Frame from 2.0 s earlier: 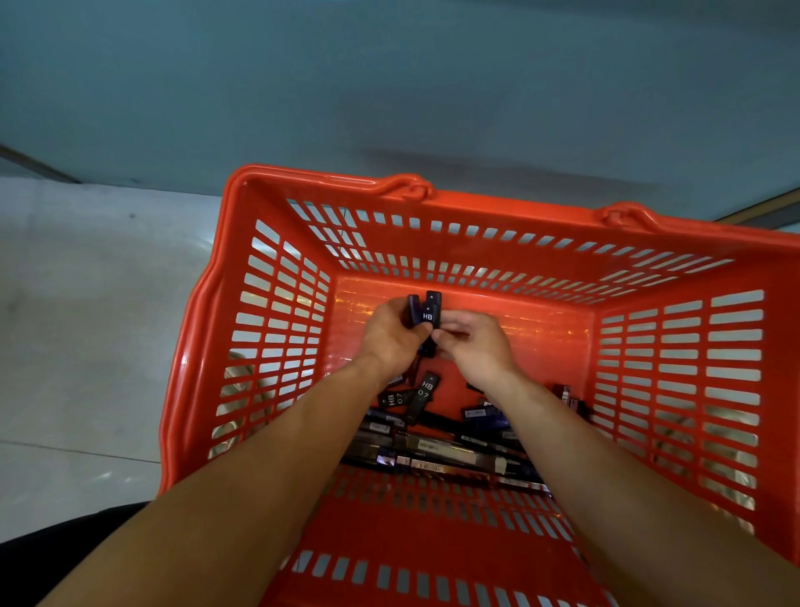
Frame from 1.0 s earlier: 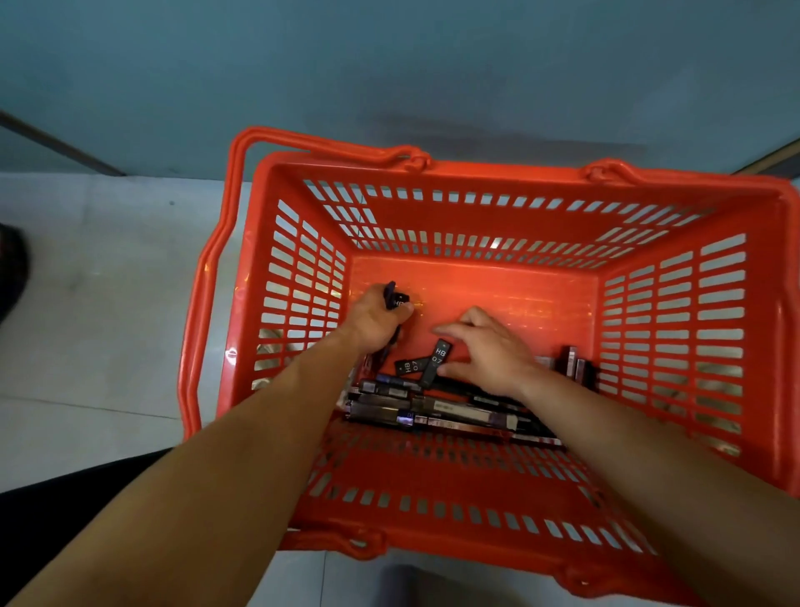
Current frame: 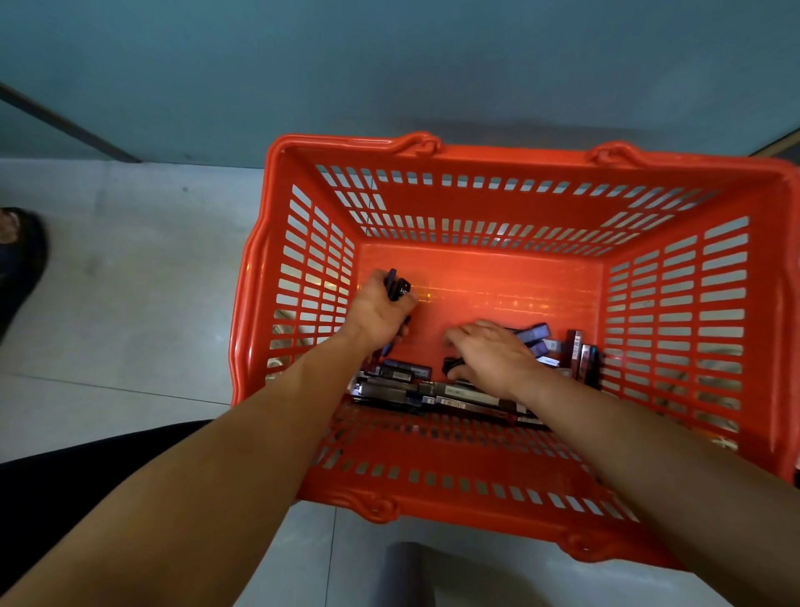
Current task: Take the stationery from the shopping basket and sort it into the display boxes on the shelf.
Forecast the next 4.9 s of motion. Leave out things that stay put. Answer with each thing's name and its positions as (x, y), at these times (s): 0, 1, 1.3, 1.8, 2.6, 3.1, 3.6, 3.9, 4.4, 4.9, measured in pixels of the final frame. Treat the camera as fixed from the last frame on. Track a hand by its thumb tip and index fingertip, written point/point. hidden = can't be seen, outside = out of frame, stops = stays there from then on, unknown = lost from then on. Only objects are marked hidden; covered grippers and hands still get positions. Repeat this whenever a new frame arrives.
bunch of pencil lead cases: (395, 292) (450, 279) (447, 285) (439, 289) (437, 281) (454, 248) (439, 205) (249, 2) hidden hidden
blue HB lead case: hidden hidden hidden hidden (530, 305) (543, 297) (607, 321) hidden hidden hidden
blue HB lead case: hidden hidden hidden hidden (504, 303) (509, 287) (495, 268) (387, 177) hidden outside
long dark red lead case: hidden (442, 341) (427, 342) (422, 346) (437, 347) (461, 320) (447, 325) (317, 299) outside outside
left hand: (413, 290)/(399, 282) (487, 271)/(477, 285) (484, 280)/(469, 285) (470, 287)/(465, 295) (486, 268)/(467, 289) (514, 246)/(489, 244) (520, 226)/(500, 226) (464, 72)/(428, 83) unknown
right hand: (443, 372)/(445, 343) (466, 296)/(482, 273) (511, 296)/(509, 284) (525, 368)/(523, 326) (492, 297)/(492, 297) (506, 278)/(494, 285) (522, 257)/(515, 279) outside/(520, 64) unknown

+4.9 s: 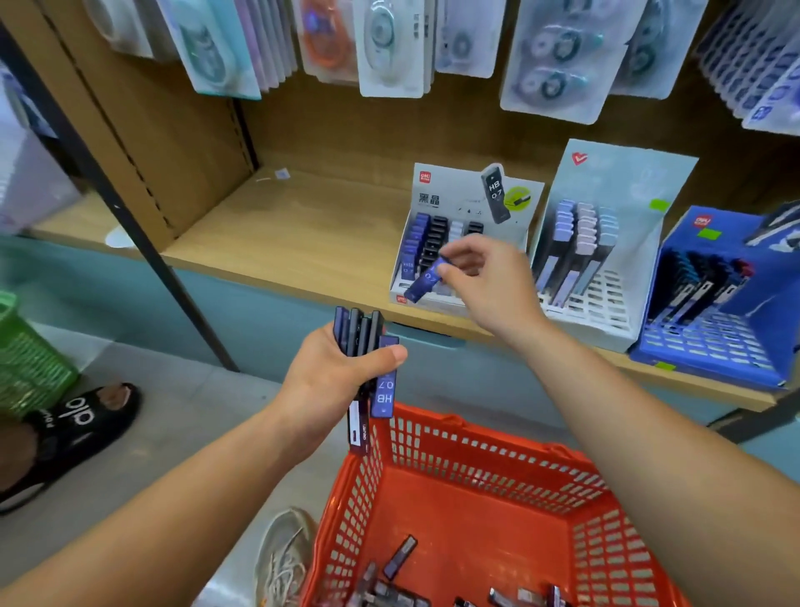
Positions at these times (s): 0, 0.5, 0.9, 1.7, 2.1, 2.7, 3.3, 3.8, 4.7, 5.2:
bunch of pencil lead cases: (358, 338) (333, 324) (337, 321) (428, 297) (424, 270) (403, 264) (403, 268) (394, 268) (427, 255) (389, 269)
blue HB lead case: (426, 280) (406, 266) (406, 270) (408, 260) stops
blue HB lead case: (385, 378) (364, 360) (370, 357) (495, 310) (505, 225) (496, 236) stops
black HB lead case: hidden hidden hidden hidden hidden hidden hidden hidden (477, 282) (492, 251)
long dark red lead case: (359, 411) (337, 393) (341, 392) (425, 375) (384, 354) (371, 336) (372, 339) (366, 340) (397, 329) (361, 344)
left hand: (404, 350)/(382, 354) (376, 327)/(361, 331) (381, 324)/(362, 332) (474, 308)/(462, 302) (458, 291)/(447, 275) (431, 285)/(418, 278) (431, 288)/(416, 282) (425, 287)/(412, 279) (465, 279)/(452, 274) (419, 285)/(413, 283)
right hand: (439, 266)/(437, 256) (417, 259)/(412, 252) (409, 257)/(403, 249) (515, 310)/(516, 291) (524, 214)/(516, 206) (508, 221)/(507, 217) (500, 215)/(498, 217) (486, 220)/(485, 208) (485, 286)/(484, 280) (491, 243)/(501, 223)

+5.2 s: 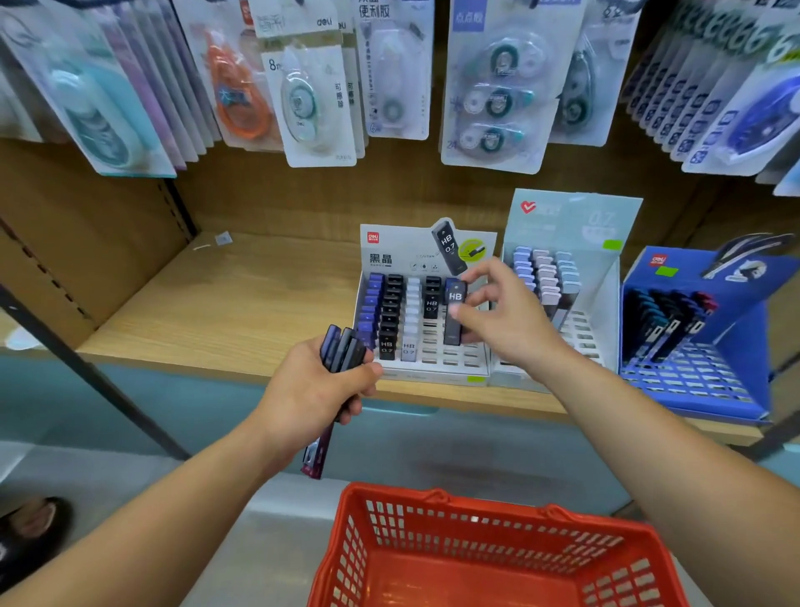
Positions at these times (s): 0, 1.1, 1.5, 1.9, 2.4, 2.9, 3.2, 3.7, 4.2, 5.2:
bunch of pencil lead cases: (341, 352) (357, 350) (413, 362) (402, 337) (401, 339) (360, 352) (350, 365) (352, 369) (396, 369) (399, 359)
black HB lead case: (454, 315) hidden hidden (431, 308) stops
black HB lead case: hidden hidden (428, 363) (475, 349) (461, 394) (452, 327) (435, 317) stops
black HB lead case: hidden hidden hidden (409, 337) (410, 338) (370, 352) (361, 367) (363, 371) (414, 372) (467, 349)
long dark red lead case: (318, 448) (331, 448) (379, 463) (387, 434) (372, 443) (328, 450) (313, 462) (312, 468) (353, 466) (369, 455)
left hand: (378, 366)/(371, 364) (396, 364)/(385, 363) (467, 383)/(442, 382) (452, 349)/(434, 344) (445, 347)/(422, 344) (397, 354)/(378, 352) (386, 373)/(367, 370) (387, 377)/(367, 374) (447, 389)/(422, 373) (436, 370)/(426, 357)
right hand: (452, 305)/(459, 283) (404, 310)/(395, 311) (438, 365)/(434, 331) (494, 344)/(475, 329) (466, 402)/(449, 348) (457, 313)/(467, 302) (440, 307)/(443, 299) (439, 311)/(433, 308) (424, 354)/(418, 349) (487, 340)/(493, 327)

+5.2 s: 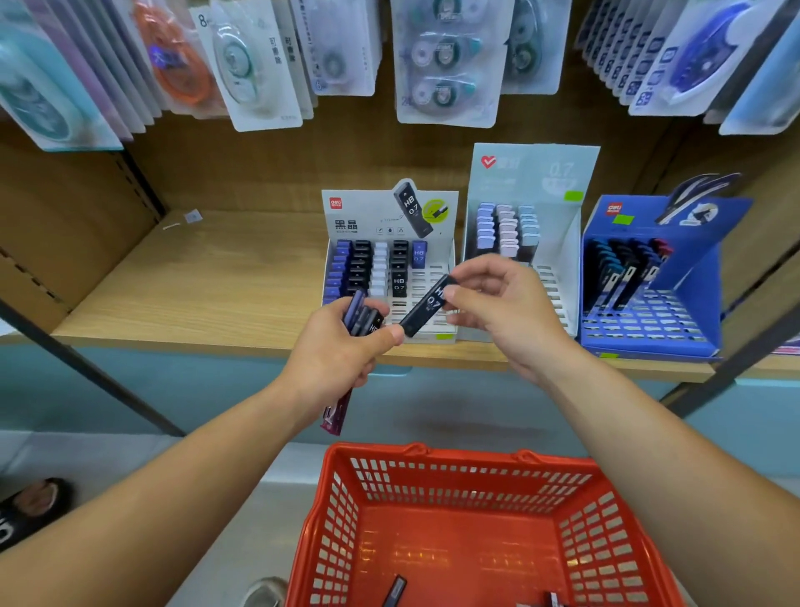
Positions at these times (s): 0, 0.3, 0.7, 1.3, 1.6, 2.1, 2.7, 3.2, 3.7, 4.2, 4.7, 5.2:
bunch of pencil lead cases: (361, 319) (338, 324) (322, 317) (314, 290) (328, 281) (467, 318) (594, 337) (577, 339) (574, 336) stops
black HB lead case: (428, 305) (422, 284) (404, 287) (398, 290) stops
long dark red lead case: (336, 409) (314, 411) (307, 404) (331, 359) (358, 352) (553, 330) (731, 305) (684, 285) (687, 283) (682, 273) (667, 282) (664, 281)
left hand: (397, 327)/(388, 315) (365, 332)/(363, 328) (348, 319)/(348, 325) (348, 283)/(355, 294) (366, 275)/(375, 282) (506, 321)/(498, 326) (610, 348)/(607, 344) (591, 347)/(596, 333) (585, 347)/(598, 337) stops
right hand: (445, 295)/(450, 282) (430, 271)/(432, 257) (413, 275)/(408, 268) (389, 322)/(387, 320) (366, 390)/(375, 364) (597, 319)/(607, 303) (749, 291)/(775, 286) (699, 274)/(706, 270) (702, 274)/(702, 269) (692, 258)/(687, 247) (675, 265)/(665, 257) (678, 263)/(664, 248)

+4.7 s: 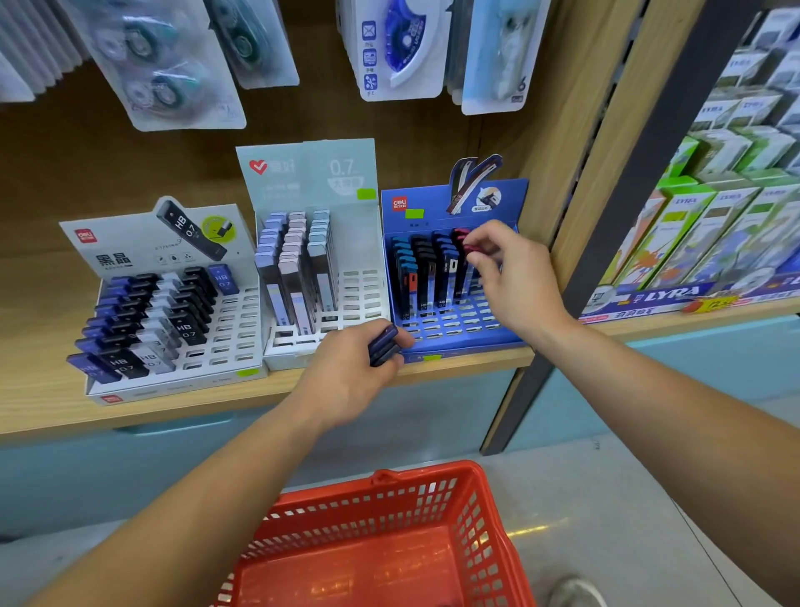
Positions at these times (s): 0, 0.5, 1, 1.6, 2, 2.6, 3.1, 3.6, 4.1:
bunch of pencil lead cases: (382, 345) (383, 341) (344, 348) (65, 509) (31, 482) outside (16, 446) (16, 436) hidden
black HB lead case: hidden hidden hidden (164, 516) (177, 421) (167, 333) (175, 340) stops
black HB lead case: hidden hidden hidden hidden hidden hidden (25, 453) (26, 440) (95, 417)
blue HB lead case: hidden hidden hidden (49, 501) (17, 474) outside (0, 448) outside (38, 431)
left hand: (398, 355)/(409, 345) (401, 351)/(412, 343) (379, 365)/(378, 355) (144, 528)/(193, 483) (96, 495)/(109, 487) (12, 455)/(34, 438) (40, 449)/(59, 432) (37, 438)/(63, 420) (69, 416)/(102, 406)
right hand: (473, 253)/(461, 247) (476, 252)/(461, 237) (422, 282)/(413, 282) (206, 481)/(196, 475) (207, 384)/(178, 367) (179, 315)/(164, 309) (184, 324)/(167, 320) (152, 336)/(140, 325) (117, 367)/(124, 382)

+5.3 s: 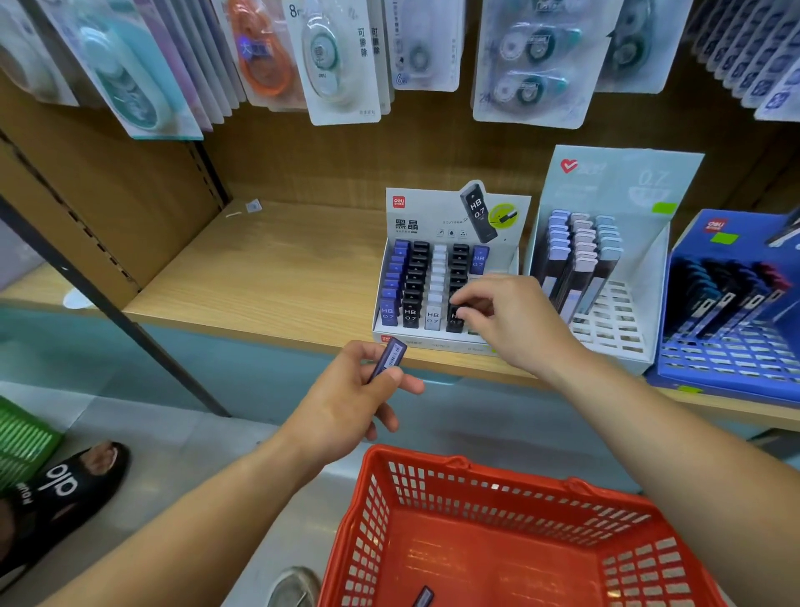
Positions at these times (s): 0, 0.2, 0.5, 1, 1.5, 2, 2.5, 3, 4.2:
blue HB lead case: (386, 363) (394, 354) (443, 346) (454, 339) (466, 344) (489, 254) (481, 259) (479, 262) (477, 269)
left hand: (397, 362)/(396, 353) (402, 355)/(401, 350) (446, 353)/(458, 337) (461, 346)/(447, 315) (468, 341)/(463, 328) (426, 308)/(417, 268) (424, 296)/(419, 266) (422, 296)/(418, 269) (424, 298)/(414, 255)
right hand: (461, 307)/(448, 298) (465, 305)/(454, 287) (466, 319)/(463, 324) (480, 357)/(493, 344) (470, 314)/(466, 303) (493, 239)/(484, 230) (480, 244)/(478, 238) (480, 252)/(479, 245) (455, 253)/(462, 234)

